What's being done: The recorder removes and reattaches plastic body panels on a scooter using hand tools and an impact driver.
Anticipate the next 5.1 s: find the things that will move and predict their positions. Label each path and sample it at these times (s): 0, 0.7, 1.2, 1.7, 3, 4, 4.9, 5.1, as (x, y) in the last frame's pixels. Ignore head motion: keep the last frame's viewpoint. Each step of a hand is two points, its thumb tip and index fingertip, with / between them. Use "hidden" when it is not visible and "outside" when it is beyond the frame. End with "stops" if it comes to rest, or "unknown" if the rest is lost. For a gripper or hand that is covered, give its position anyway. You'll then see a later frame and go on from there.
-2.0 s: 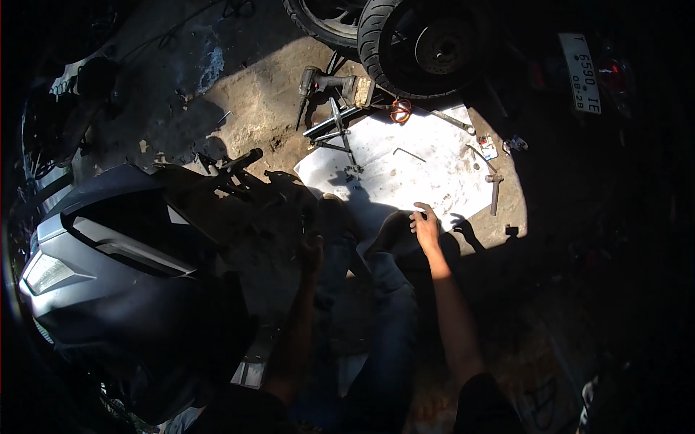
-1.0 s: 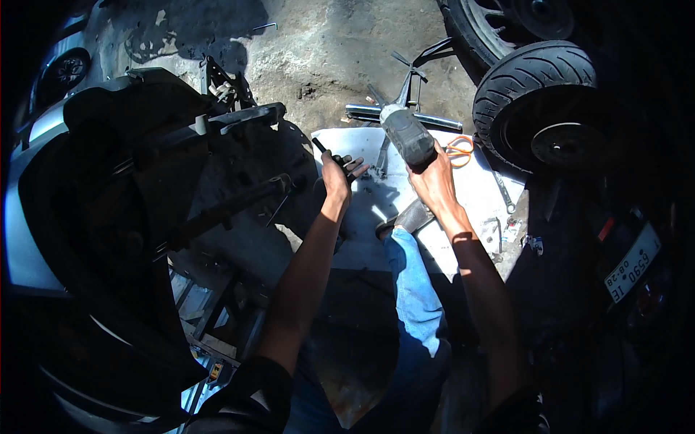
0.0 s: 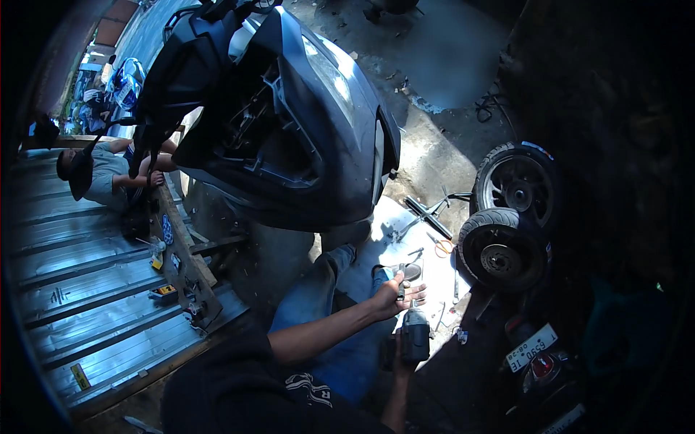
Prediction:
cordless impact driver: (414, 335) (313, 318) (285, 220) (300, 223) (311, 221) (338, 182) (338, 189) (343, 186)
long black socket extension: (401, 284) (273, 211) (272, 156) (276, 161) (285, 172) (304, 130) (307, 137) (310, 135)
left hand: (401, 271)/(415, 282) (265, 220)/(297, 234) (280, 157)/(302, 165) (267, 158)/(294, 162) (274, 147)/(270, 150) (251, 145)/(270, 138) (289, 117)/(285, 132) (293, 109)/(299, 122)
right hand: (393, 334)/(408, 327) (320, 319)/(325, 301) (283, 238)/(292, 225) (294, 233)/(303, 236) (313, 236)/(316, 224) (326, 195)/(335, 181) (329, 203)/(339, 195) (333, 201)/(344, 195)

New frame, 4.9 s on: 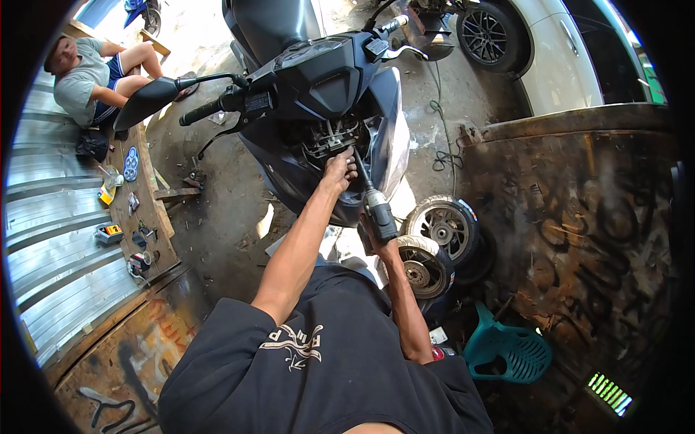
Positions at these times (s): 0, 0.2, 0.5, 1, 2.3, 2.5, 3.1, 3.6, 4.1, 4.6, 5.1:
cordless impact driver: (379, 217) (383, 216) (382, 218) (371, 265) (341, 313) (345, 292) (357, 292) hidden hidden hidden hidden
long black socket extension: (362, 170) (365, 170) (365, 173) (321, 229) (355, 293) (362, 280) (358, 277) hidden hidden hidden hidden
left hand: (351, 146)/(346, 156) (356, 142)/(354, 152) (358, 144)/(360, 154) (295, 212)/(304, 212) (314, 256)/(310, 254) (326, 252)/(323, 248) (318, 270)/(316, 268) (321, 260)/(324, 256) (417, 133)/(399, 125) (390, 80)/(384, 82) (388, 84)/(382, 87)
right hand: (363, 220)/(368, 215) (367, 219)/(371, 216) (369, 226)/(372, 221) (354, 273)/(355, 265) (331, 313)/(333, 316) (341, 298)/(352, 294) (355, 295)/(359, 294) (389, 271)/(389, 270) (391, 166)/(383, 169) (366, 137)/(354, 148) (356, 141)/(356, 148)

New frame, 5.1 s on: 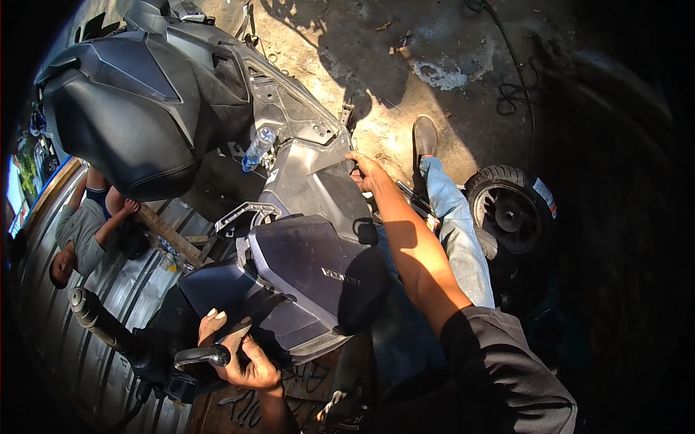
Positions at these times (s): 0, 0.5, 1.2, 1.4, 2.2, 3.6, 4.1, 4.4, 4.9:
left hand: (241, 336)/(241, 326) (241, 339)/(242, 326) (247, 342)/(241, 323) (257, 362)/(252, 354) (337, 159)/(329, 157) (311, 162)/(304, 165) (313, 155)/(302, 167) (312, 159)/(304, 162) (323, 155)/(309, 162)
right hand: (345, 152)/(350, 161) (349, 153)/(348, 161) (347, 145)/(349, 160) (348, 149)/(348, 163) (341, 150)/(343, 163) (324, 135)/(323, 160) (316, 140)/(314, 151) (321, 137)/(321, 154) (323, 136)/(325, 149)

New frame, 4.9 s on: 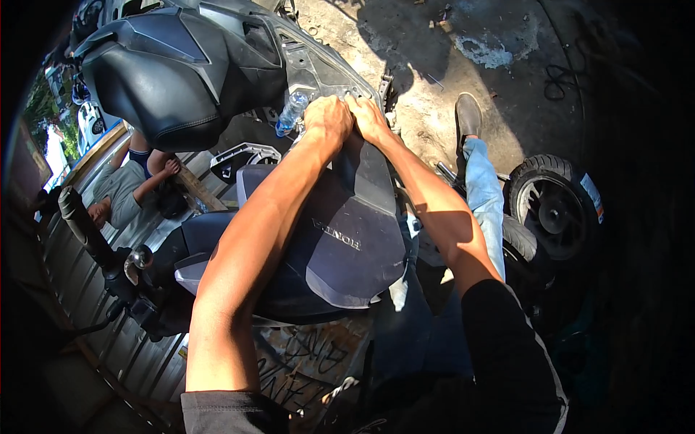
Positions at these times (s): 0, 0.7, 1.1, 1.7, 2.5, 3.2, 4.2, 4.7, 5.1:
left hand: (347, 116)/(334, 123) (352, 121)/(341, 128) (352, 117)/(334, 125) (347, 117)/(327, 123) (344, 116)/(325, 117) (334, 116)/(322, 123) (360, 115)/(353, 110) (361, 112)/(363, 111) (367, 116)/(381, 116)
right hand: (349, 97)/(354, 112) (357, 104)/(363, 116) (354, 105)/(360, 117) (398, 92)/(395, 102) (378, 120)/(373, 135) (378, 120)/(376, 129) (369, 117)/(365, 119) (367, 116)/(365, 126) (369, 119)/(366, 126)

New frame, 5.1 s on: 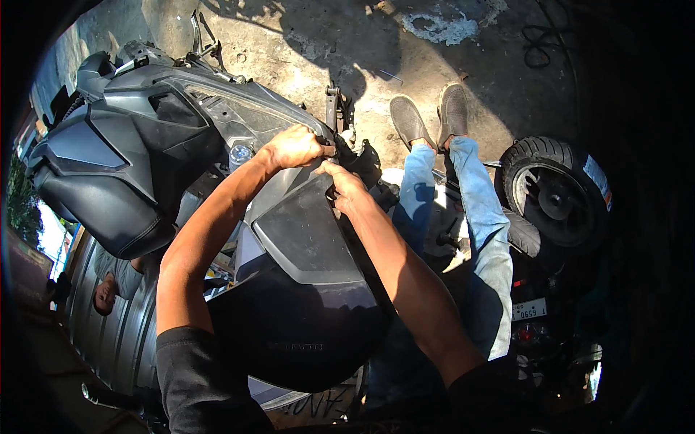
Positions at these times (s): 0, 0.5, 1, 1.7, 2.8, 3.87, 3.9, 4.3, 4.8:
dark Honda side fairing panel: (302, 309) (313, 312) (316, 314) (310, 312) (314, 297) (316, 340) (299, 361) (299, 326) (289, 335)
left hand: (314, 157)/(330, 152) (317, 157)/(334, 150) (321, 157)/(340, 149) (318, 160)/(335, 151) (294, 191)/(278, 193) (199, 338)/(180, 312) (192, 348)/(174, 326) (208, 287)/(196, 295) (222, 294)/(195, 300)
right hand: (315, 165)/(316, 168) (322, 166)/(326, 167) (319, 166)/(322, 172) (328, 164)/(325, 171) (335, 169)/(333, 180) (247, 281)/(250, 253) (242, 276)/(249, 253) (231, 259)/(242, 242) (230, 250)/(265, 263)

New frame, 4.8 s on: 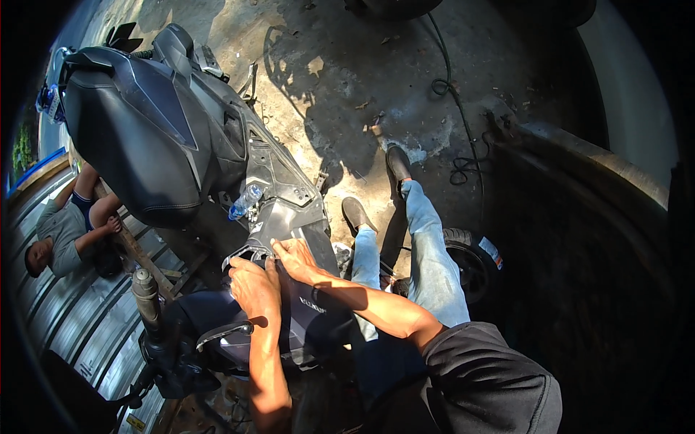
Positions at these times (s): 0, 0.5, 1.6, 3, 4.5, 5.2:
dark Honda side fairing panel: (303, 304) (287, 293) (291, 300) (282, 330) (275, 360) (301, 301)
left hand: (271, 261)/(239, 264) (335, 229)/(318, 235) (290, 316)/(270, 303) (219, 341)/(230, 318) (214, 323)/(230, 301) (202, 343)/(210, 324)
right hand: (273, 240)/(288, 258) (275, 254)/(289, 266) (298, 238)/(304, 231) (264, 272)/(272, 248) (232, 331)/(246, 318) (294, 233)/(298, 227)

